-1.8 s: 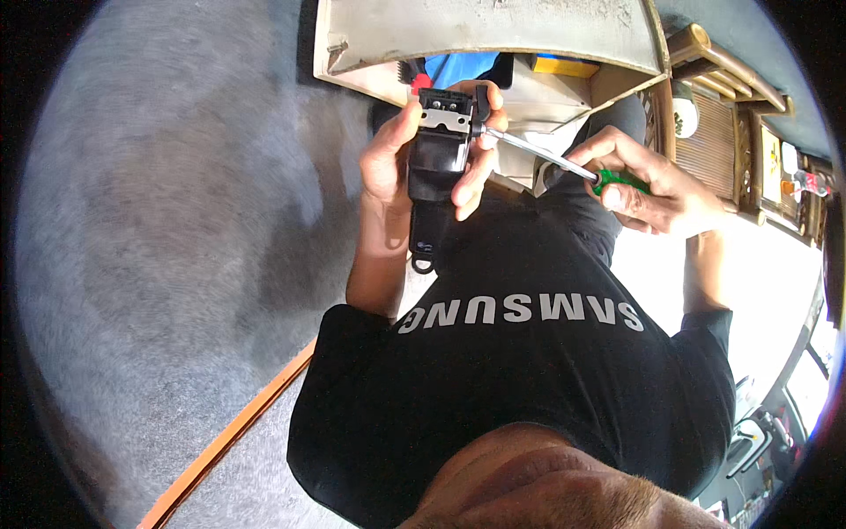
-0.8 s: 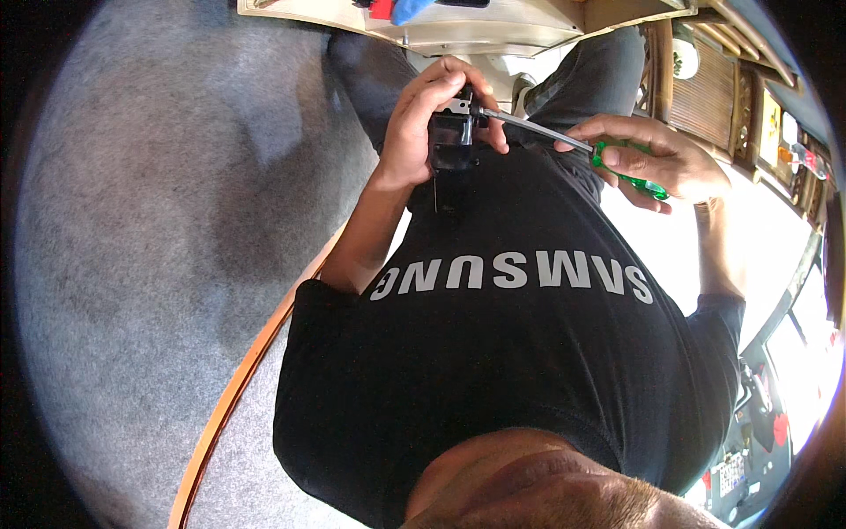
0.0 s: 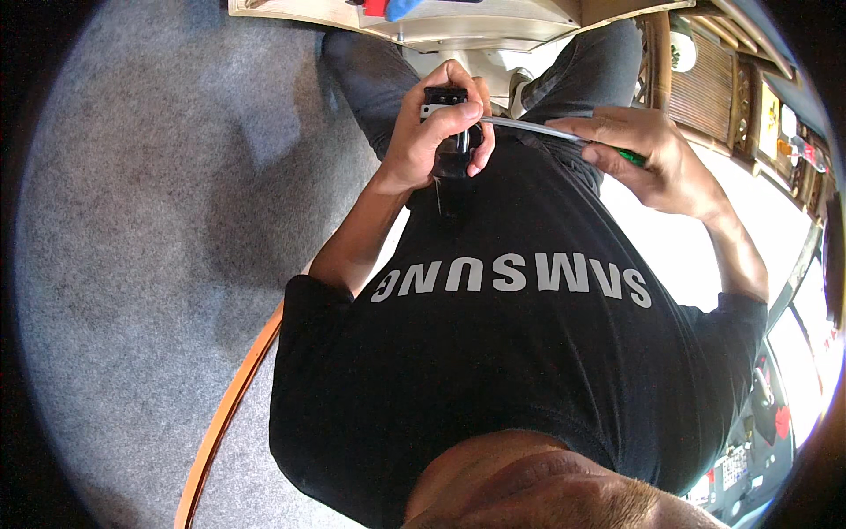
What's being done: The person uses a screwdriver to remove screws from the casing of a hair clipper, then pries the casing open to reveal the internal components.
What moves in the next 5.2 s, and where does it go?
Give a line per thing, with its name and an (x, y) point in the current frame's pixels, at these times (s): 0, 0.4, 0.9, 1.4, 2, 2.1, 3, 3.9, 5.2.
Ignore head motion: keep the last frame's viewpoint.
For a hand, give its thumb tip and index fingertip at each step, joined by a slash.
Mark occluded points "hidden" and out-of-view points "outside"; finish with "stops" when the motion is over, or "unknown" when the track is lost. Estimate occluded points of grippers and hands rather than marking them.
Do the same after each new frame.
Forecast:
maroon and black hair clipper: (452, 153) (458, 154) (452, 152) (453, 151) (457, 154) (455, 155) (467, 157) (472, 156) (463, 149)
green-handled screwdriver: (582, 140) (593, 137) (579, 128) (587, 136) (589, 135) (591, 139) (598, 139) (602, 136) (593, 122)
left hand: (477, 111)/(474, 110) (482, 107)/(481, 112) (470, 98)/(474, 108) (476, 94)/(483, 105) (480, 90)/(487, 104) (481, 91)/(487, 106) (492, 74)/(500, 96) (500, 69)/(510, 83) (490, 59)/(501, 76)
right hand: (584, 153)/(553, 127) (614, 131)/(596, 105) (594, 160)/(583, 132) (602, 138)/(607, 160) (601, 125)/(602, 131) (605, 136)/(601, 151) (610, 132)/(617, 161) (620, 136)/(620, 170) (599, 121)/(605, 148)

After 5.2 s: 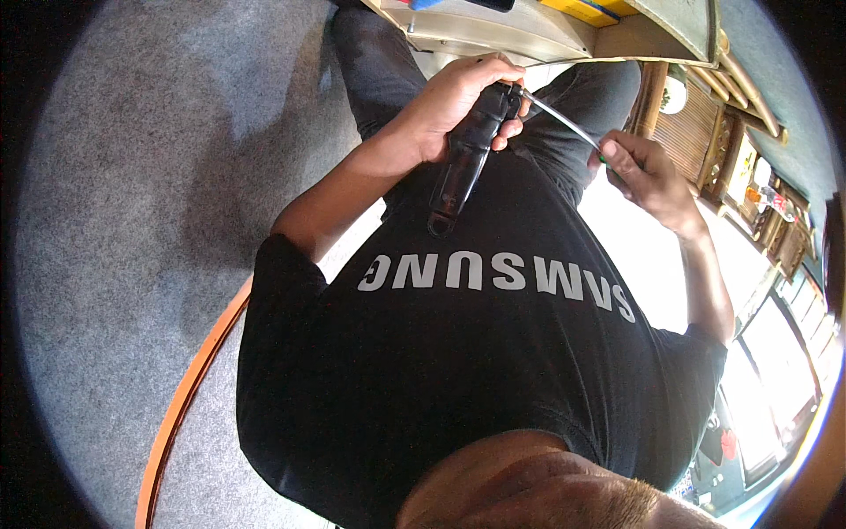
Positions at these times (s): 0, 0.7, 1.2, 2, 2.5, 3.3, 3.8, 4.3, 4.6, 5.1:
maroon and black hair clipper: (471, 149) (464, 69) outside outside hidden hidden hidden hidden hidden outside
green-handled screwdriver: (596, 147) (623, 52) hidden outside hidden hidden hidden hidden outside outside
left hand: (519, 69)/(522, 87) outside unknown
right hand: (604, 147)/(600, 172) (586, 57)/(597, 64) outside outside unknown

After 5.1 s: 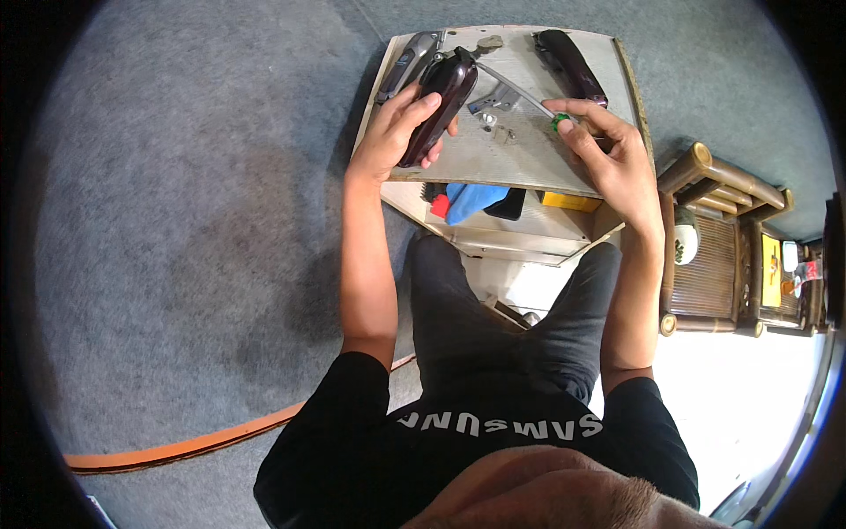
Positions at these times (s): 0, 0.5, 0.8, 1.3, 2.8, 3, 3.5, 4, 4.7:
maroon and black hair clipper: (440, 104) (440, 103) (438, 104) (438, 105) (446, 101) (446, 101) (445, 102) (440, 100) (425, 114)
left hand: (437, 96)/(450, 100) (435, 94)/(451, 98) (433, 93)/(449, 105) (433, 92)/(446, 107) (450, 98)/(456, 109) (453, 99)/(461, 94) (453, 97)/(459, 96) (448, 92)/(455, 86) (439, 95)/(444, 81)
right hand: (562, 129)/(550, 112) (563, 133)/(551, 116) (562, 133)/(551, 116) (563, 131)/(551, 114) (560, 137)/(561, 110) (576, 125)/(573, 101) stops

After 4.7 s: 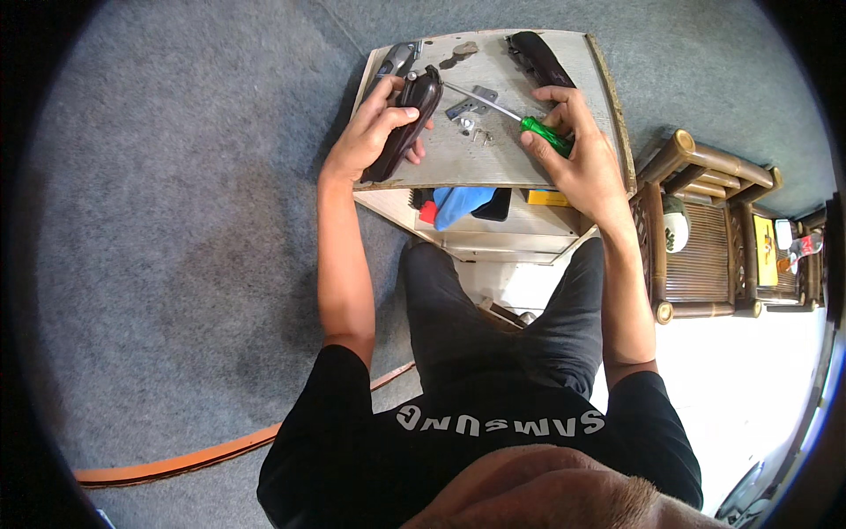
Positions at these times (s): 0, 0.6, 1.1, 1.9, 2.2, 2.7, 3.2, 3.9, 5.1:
left hand: (416, 104)/(421, 89) (425, 120)/(437, 81) (428, 122)/(441, 83) stops
right hand: (530, 131)/(544, 95) (531, 146)/(542, 131) (532, 147)/(546, 141) (522, 142)/(547, 143) (525, 143)/(542, 139) (521, 150)/(540, 132) (528, 139)/(538, 141) (523, 143)/(537, 139) (518, 144)/(539, 137)

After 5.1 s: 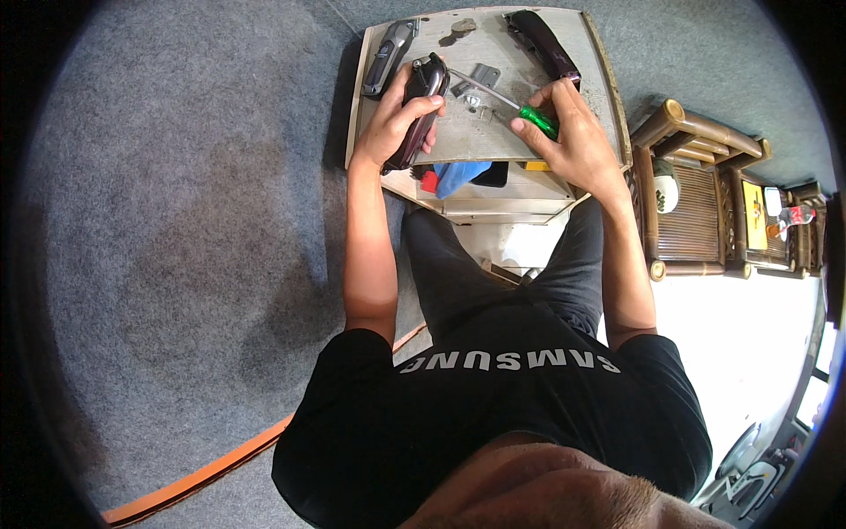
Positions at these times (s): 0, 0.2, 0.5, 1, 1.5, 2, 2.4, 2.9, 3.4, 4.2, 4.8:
maroon and black hair clipper: (418, 111) (418, 111) (418, 111) (416, 110) (420, 107) (420, 108) (419, 108) (419, 110) (417, 110) (412, 105) (385, 95)
green-handled screwdriver: (516, 107) (517, 108) (517, 105) (520, 100) (468, 46) (463, 40) (457, 41) (463, 41) (452, 43) (527, 63) (483, 141)
left hand: (438, 101)/(443, 68) (438, 100)/(443, 68) (438, 99)/(443, 67) (437, 96)/(440, 71) (438, 95)/(446, 66) (439, 95)/(444, 70) (439, 96)/(443, 73) (440, 96)/(443, 78) (439, 96)/(441, 78) (416, 77)/(428, 77) (362, 68)/(402, 94)
right hand: (523, 121)/(541, 112) (524, 124)/(542, 111) (522, 124)/(543, 112) (526, 118)/(551, 115) (458, 66)/(472, 66) (454, 64)/(476, 67) (453, 67)/(465, 56) (457, 64)/(474, 66) (455, 68)/(471, 59) (517, 85)/(530, 75) (506, 152)/(490, 135)

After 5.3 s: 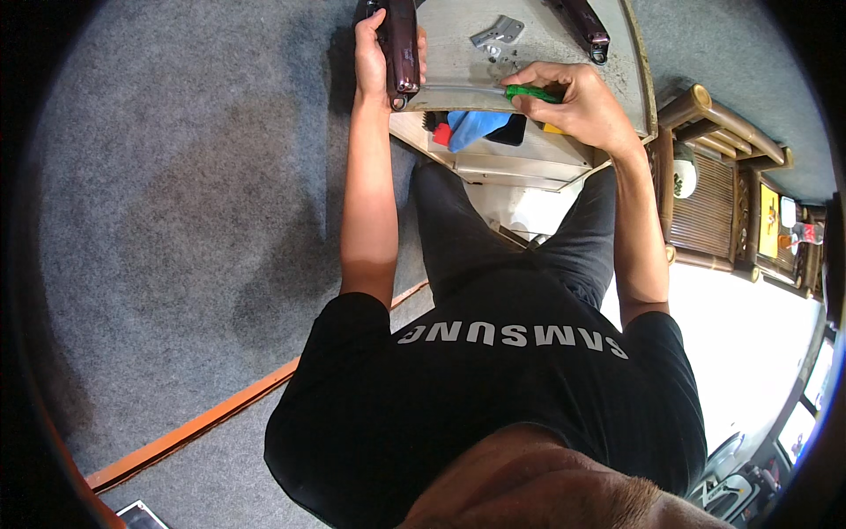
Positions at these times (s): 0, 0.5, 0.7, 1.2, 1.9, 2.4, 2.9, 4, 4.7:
green-handled screwdriver: (498, 89) (500, 94) (498, 94) (488, 88) (487, 82) (481, 82) (483, 82) (495, 85) (514, 68)
left hand: (372, 15)/(416, 40) (390, 13)/(427, 39) (392, 14)/(427, 39) (388, 10)/(423, 37) (389, 12)/(425, 36) (389, 6)/(421, 32) (389, 6)/(422, 35) (385, 13)/(425, 33) (384, 14)/(425, 30)
right hand: (521, 103)/(508, 85) (519, 103)/(505, 93) (511, 108)/(498, 98) (502, 89)/(495, 70) (506, 85)/(464, 57) (511, 77)/(458, 52) (510, 80)/(464, 51) (517, 88)/(476, 49) (519, 84)/(522, 62)

